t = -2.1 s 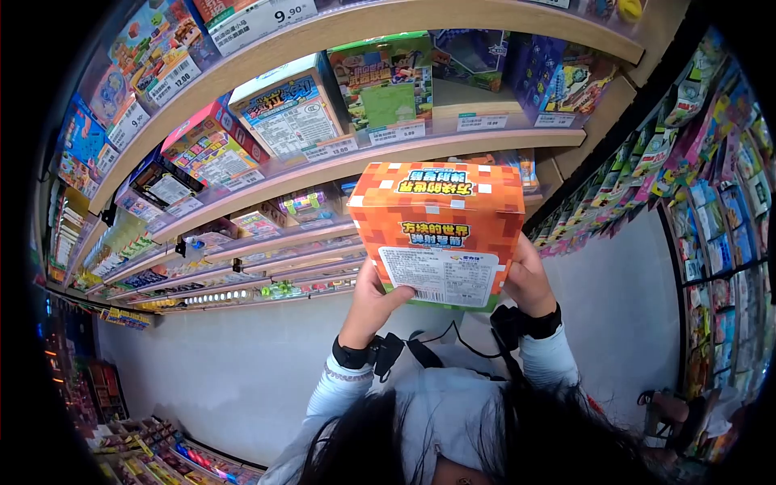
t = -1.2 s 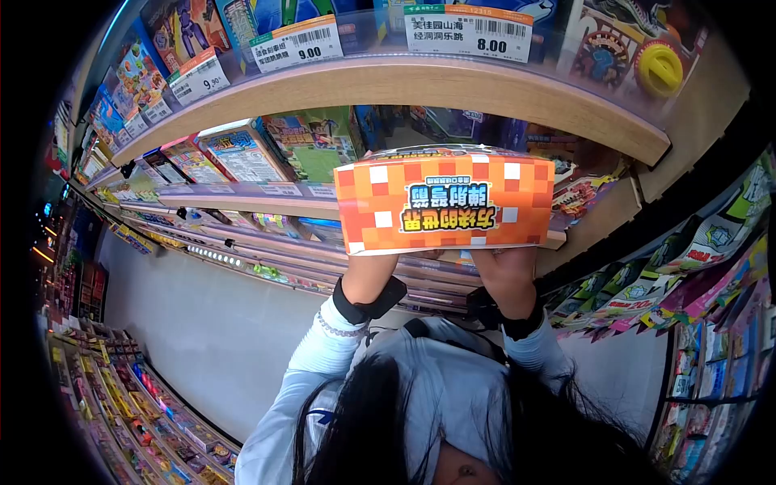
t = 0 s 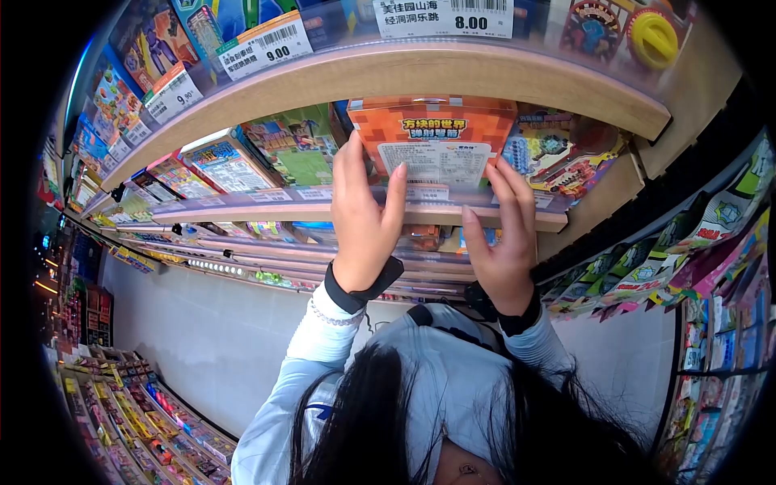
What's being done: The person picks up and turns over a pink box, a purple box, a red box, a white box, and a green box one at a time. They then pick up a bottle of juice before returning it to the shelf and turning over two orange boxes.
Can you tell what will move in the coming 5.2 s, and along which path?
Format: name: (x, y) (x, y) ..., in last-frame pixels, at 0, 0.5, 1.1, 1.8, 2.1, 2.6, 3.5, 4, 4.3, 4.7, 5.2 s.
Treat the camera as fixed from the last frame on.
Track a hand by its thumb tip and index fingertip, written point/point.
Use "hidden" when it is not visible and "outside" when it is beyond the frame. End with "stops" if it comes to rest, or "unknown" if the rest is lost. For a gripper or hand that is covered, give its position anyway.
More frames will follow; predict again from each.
left hand: (398, 168)/(353, 126) (427, 189)/(377, 136) (534, 196)/(532, 131) (550, 171)/(550, 110) (551, 166)/(557, 112) (561, 167)/(568, 129) (539, 177)/(509, 115) (543, 181)/(510, 117) (541, 175)/(498, 113) (536, 158)/(504, 111) (538, 154)/(511, 108)
right hand: (469, 210)/(492, 168) (457, 227)/(472, 182) (537, 224)/(584, 194) (534, 225)/(596, 195) (531, 224)/(597, 194) (522, 232)/(588, 198) (531, 230)/(598, 192) (527, 227)/(583, 183) (526, 225)/(584, 184) (519, 231)/(581, 185) (514, 228)/(577, 181)

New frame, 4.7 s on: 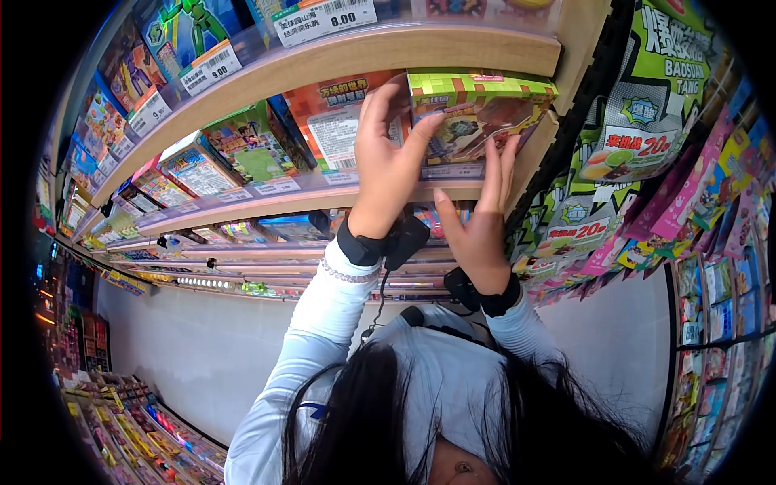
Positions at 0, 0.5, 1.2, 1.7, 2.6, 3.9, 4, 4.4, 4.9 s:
orange checkered toy box: (333, 124) (333, 124) (333, 124) (333, 124) (354, 121) (351, 133) stops
left hand: (439, 119)/(407, 86) (436, 114)/(407, 80) (426, 98)/(407, 78) (426, 108)/(401, 83) (320, 127)/(308, 112) (342, 239)/(322, 211) (348, 239)/(325, 210) (350, 239)/(327, 208) (350, 234)/(313, 208)
right hand: (440, 192)/(494, 139) (435, 190)/(488, 136) (425, 185)/(471, 128) (428, 190)/(472, 134) (382, 206)/(398, 154) (378, 230)/(386, 198) (375, 231)/(382, 199) (376, 239)/(387, 202) (383, 234)/(404, 191)

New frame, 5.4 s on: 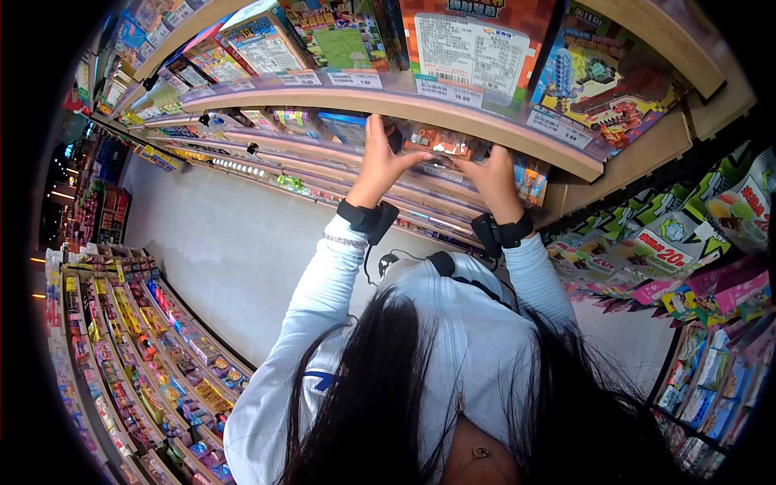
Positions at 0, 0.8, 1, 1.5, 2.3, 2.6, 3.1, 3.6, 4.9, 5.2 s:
blue and orange toy box: (530, 181) (530, 181) (530, 181) (530, 181) (518, 173) (516, 173) (529, 178) (526, 180) (526, 177) (514, 172)
left hand: (428, 156)/(392, 110) (428, 148)/(407, 109) (429, 161)/(407, 128) (425, 151)/(414, 134) (418, 169)/(394, 144) (486, 207)/(489, 180) (514, 199)/(494, 149) (507, 210)/(490, 156) (505, 209)/(490, 150) (491, 211)/(478, 155)
right hand: (451, 157)/(475, 129) (468, 133)/(474, 122) (475, 133)/(481, 124) (472, 149)/(481, 139) (498, 169)/(531, 155) (522, 167)/(544, 170) (546, 176)/(543, 174) (554, 180)/(548, 178) (556, 182)/(555, 171) (537, 178)/(541, 169)

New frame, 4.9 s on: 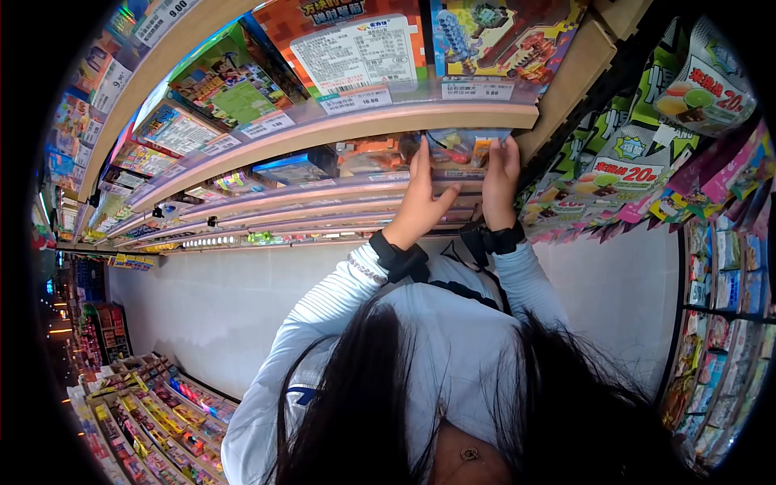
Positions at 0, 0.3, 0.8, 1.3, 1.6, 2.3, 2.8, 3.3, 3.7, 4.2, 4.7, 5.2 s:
blue and orange toy box: (464, 149) (451, 149) (446, 149) (446, 148) (445, 149) (441, 148) (441, 148) hidden hidden hidden hidden hidden
left hand: (458, 188)/(421, 137) (446, 195)/(412, 146) (443, 201)/(409, 153) (444, 194)/(413, 147) (441, 196)/(412, 147) (420, 204)/(418, 183) (285, 95)/(251, 47) (303, 82)/(252, 33) (308, 71)/(257, 26) (305, 96)/(252, 40) (260, 246)/(259, 235) (222, 238)/(219, 230)
right hand: (498, 141)/(493, 131) (479, 145)/(480, 134) (473, 147)/(477, 134) (474, 138)/(472, 139) (474, 142)/(473, 139) (476, 157)/(492, 135) (433, 114)/(431, 91) (341, 55)/(349, 18) (358, 27)/outside (358, 36)/(353, 6) (247, 212)/(248, 206) (218, 214)/(216, 209)

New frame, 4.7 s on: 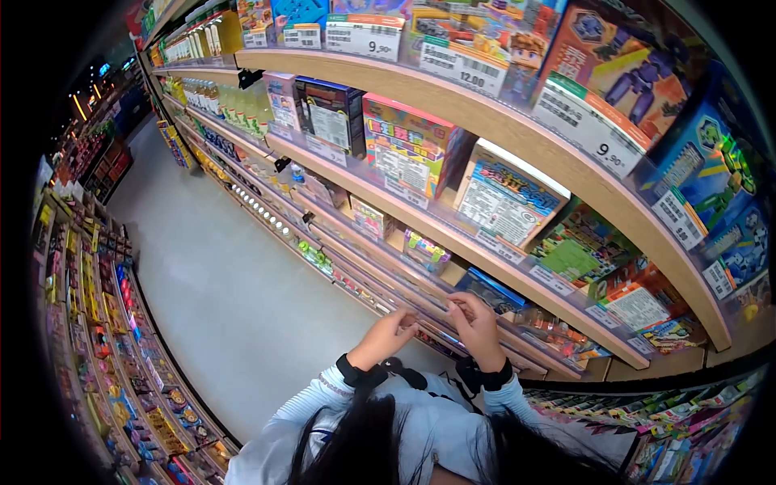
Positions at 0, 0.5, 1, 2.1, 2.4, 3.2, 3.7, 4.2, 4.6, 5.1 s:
left hand: (416, 328)/(416, 315) (386, 293)/(385, 281) (328, 221)/(330, 204) (282, 186)/(283, 158) (292, 183)/(295, 156) (282, 191)/(296, 165) (257, 189)/(273, 167) (242, 202)/(252, 195) (240, 194)/(249, 183) (269, 175)/(276, 166)
right hand: (452, 306)/(450, 298) (411, 276)/(408, 267) (347, 221)/(346, 211) (323, 198)/(340, 188) (329, 193)/(341, 190) (323, 195)/(346, 195) (302, 196)/(326, 191) (281, 207)/(294, 205) (277, 178)/(283, 170) (296, 173)/(301, 169)

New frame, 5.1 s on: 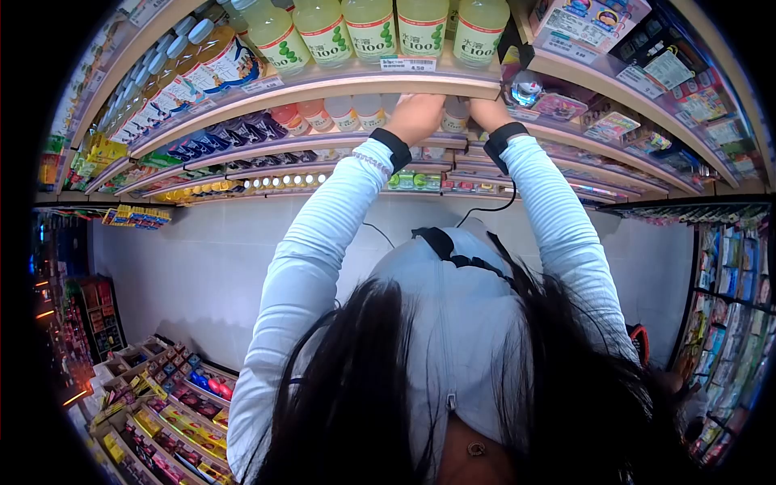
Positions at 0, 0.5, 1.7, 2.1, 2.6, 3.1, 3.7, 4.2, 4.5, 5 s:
pink juice bottle with white cap: (316, 115) (316, 115) (316, 115) (316, 115) (316, 115) (316, 115) (314, 118) (300, 122) (293, 138) (305, 159)
left hand: (443, 111)/(442, 94) (435, 97)/(435, 89) (393, 91)/(389, 82) (392, 93)/(387, 82) (337, 97)/(335, 84) (309, 155)/(311, 139) (279, 146)/(275, 130) (278, 156)/(273, 136) (280, 176)/(271, 128) (278, 198)/(292, 165)
right hand: (464, 93)/(460, 86) (462, 93)/(458, 85) (406, 102)/(403, 91) (406, 100)/(403, 88) (360, 101)/(363, 90) (357, 132)/(360, 114) (299, 105)/(311, 94) (288, 133)/(289, 111) (258, 118)/(279, 94) (286, 132)/(298, 121)

